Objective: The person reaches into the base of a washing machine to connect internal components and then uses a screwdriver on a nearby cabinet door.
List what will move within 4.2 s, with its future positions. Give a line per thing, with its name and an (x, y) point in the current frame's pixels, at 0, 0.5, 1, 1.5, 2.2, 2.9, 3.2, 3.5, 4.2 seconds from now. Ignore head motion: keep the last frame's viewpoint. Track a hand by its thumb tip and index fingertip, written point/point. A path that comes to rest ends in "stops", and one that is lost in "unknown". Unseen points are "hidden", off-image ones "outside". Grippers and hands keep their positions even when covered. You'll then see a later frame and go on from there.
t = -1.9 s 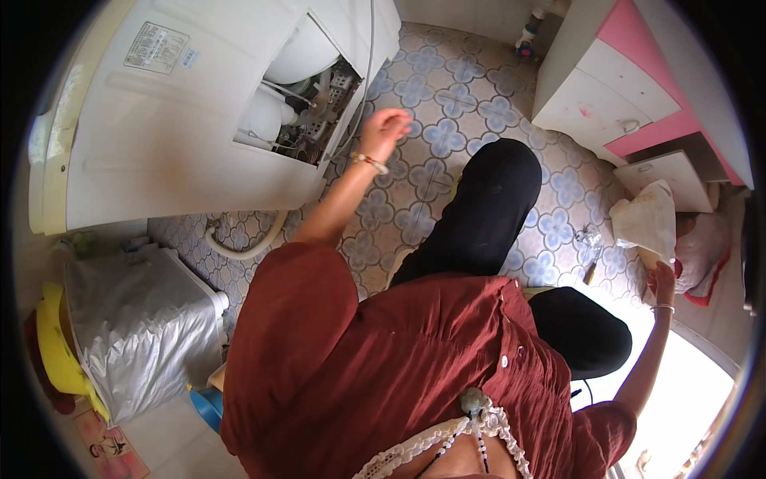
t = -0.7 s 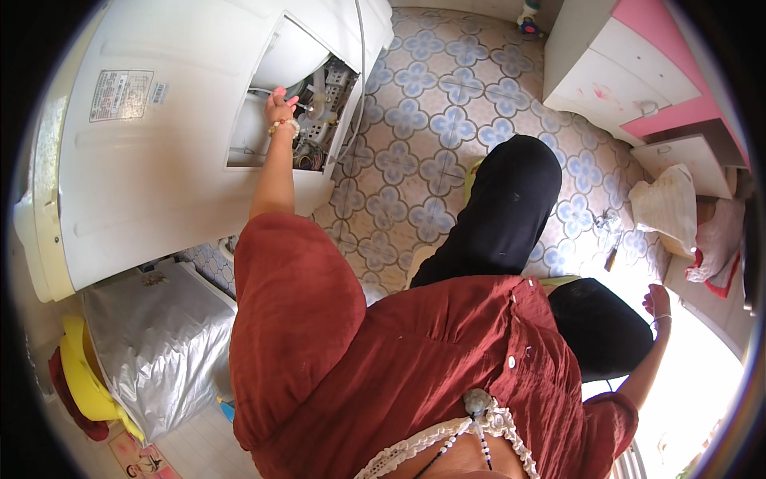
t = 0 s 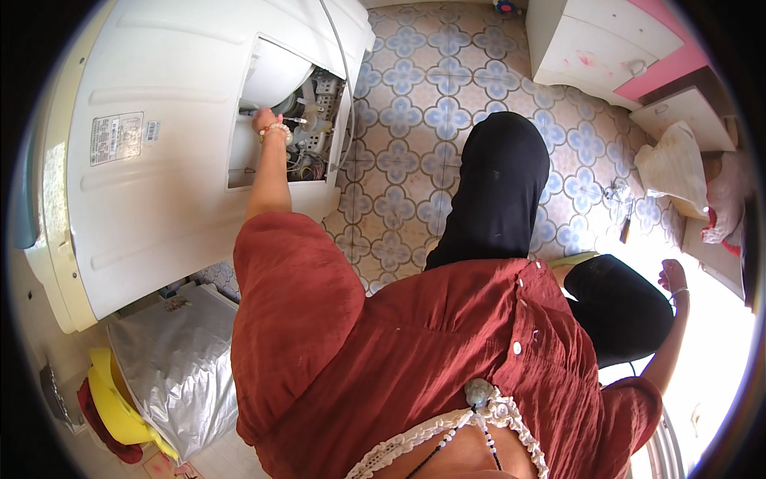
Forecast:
thin white cable with metal tip: (268, 115) (263, 121) (261, 120) (263, 115) (265, 106) (260, 107) (254, 108) stops
left hand: (271, 108)/(271, 108) (261, 111)/(263, 109) (273, 110)/(273, 113) (271, 113)/(277, 121) (268, 118)/(270, 128) (272, 117)/(274, 126) (274, 112)/(280, 119) stops
right hand: (664, 262)/(662, 263) (655, 178)/(652, 166) (308, 84)/(302, 84) (293, 119)/(291, 123) (276, 123)/(277, 124) (283, 117)/(275, 119) stops

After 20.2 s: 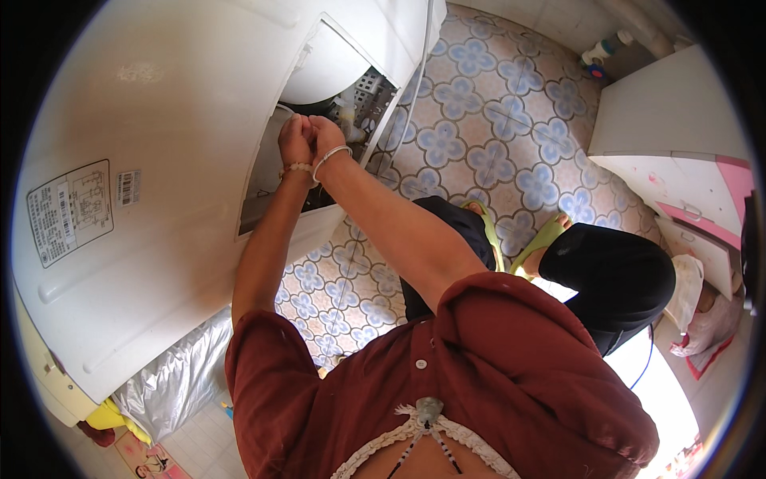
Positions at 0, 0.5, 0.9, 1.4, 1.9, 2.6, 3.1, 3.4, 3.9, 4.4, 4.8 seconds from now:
thin white cable with metal tip: (296, 115) (301, 124) (297, 130) (299, 131) (306, 119) stops
left hand: (296, 117)/(303, 129) (294, 125)/(311, 122) (289, 130)/(303, 140) (295, 124)/(297, 141) stops
right hand: (310, 117)/(309, 124) (319, 123)/(311, 133) (312, 127)/(306, 133) (300, 129)/(291, 128) stops

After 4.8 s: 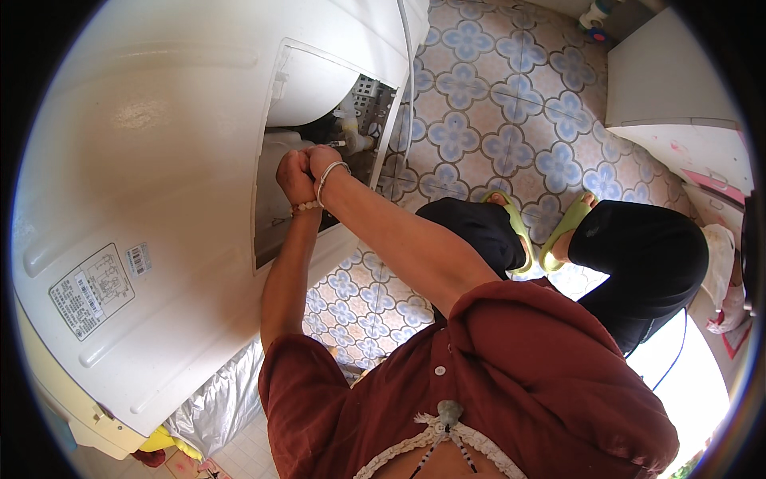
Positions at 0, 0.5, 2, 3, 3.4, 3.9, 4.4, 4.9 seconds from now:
left hand: (294, 153)/(300, 171) (295, 154)/(299, 172) (296, 154)/(300, 171) (295, 153)/(300, 171) (296, 154)/(300, 171) (328, 171)/(319, 159) (502, 248)/(519, 245) outside
right hand: (306, 152)/(297, 150) (307, 152)/(299, 150) (304, 151)/(301, 152) (306, 151)/(302, 152) (306, 152)/(302, 153) (345, 115)/(339, 120) (586, 83)/(566, 72) (686, 213)/(677, 197)

